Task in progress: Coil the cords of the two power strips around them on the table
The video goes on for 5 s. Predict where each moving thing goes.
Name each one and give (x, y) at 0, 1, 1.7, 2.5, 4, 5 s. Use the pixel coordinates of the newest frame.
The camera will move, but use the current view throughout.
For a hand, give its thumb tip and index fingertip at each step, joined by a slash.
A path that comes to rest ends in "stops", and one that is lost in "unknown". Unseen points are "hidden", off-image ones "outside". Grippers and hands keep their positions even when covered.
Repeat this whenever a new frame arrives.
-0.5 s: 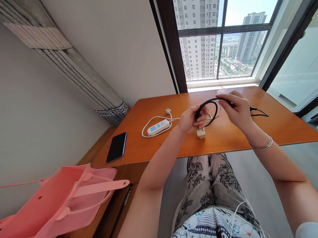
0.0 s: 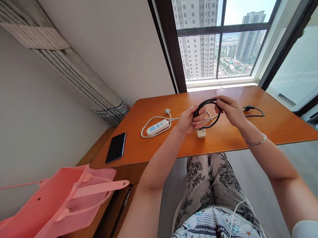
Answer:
black power cord with plug and beige attachment: (207, 114) (205, 115) (197, 111) (206, 116) (211, 119) (192, 111)
left hand: (200, 102)/(197, 113) (196, 100)/(198, 110) (186, 96)/(192, 103) unknown
right hand: (214, 100)/(209, 102) (211, 104)/(206, 112) (218, 131)/(213, 123) (205, 116)/(203, 115) (220, 108)/(216, 107) (207, 132)/(205, 112)

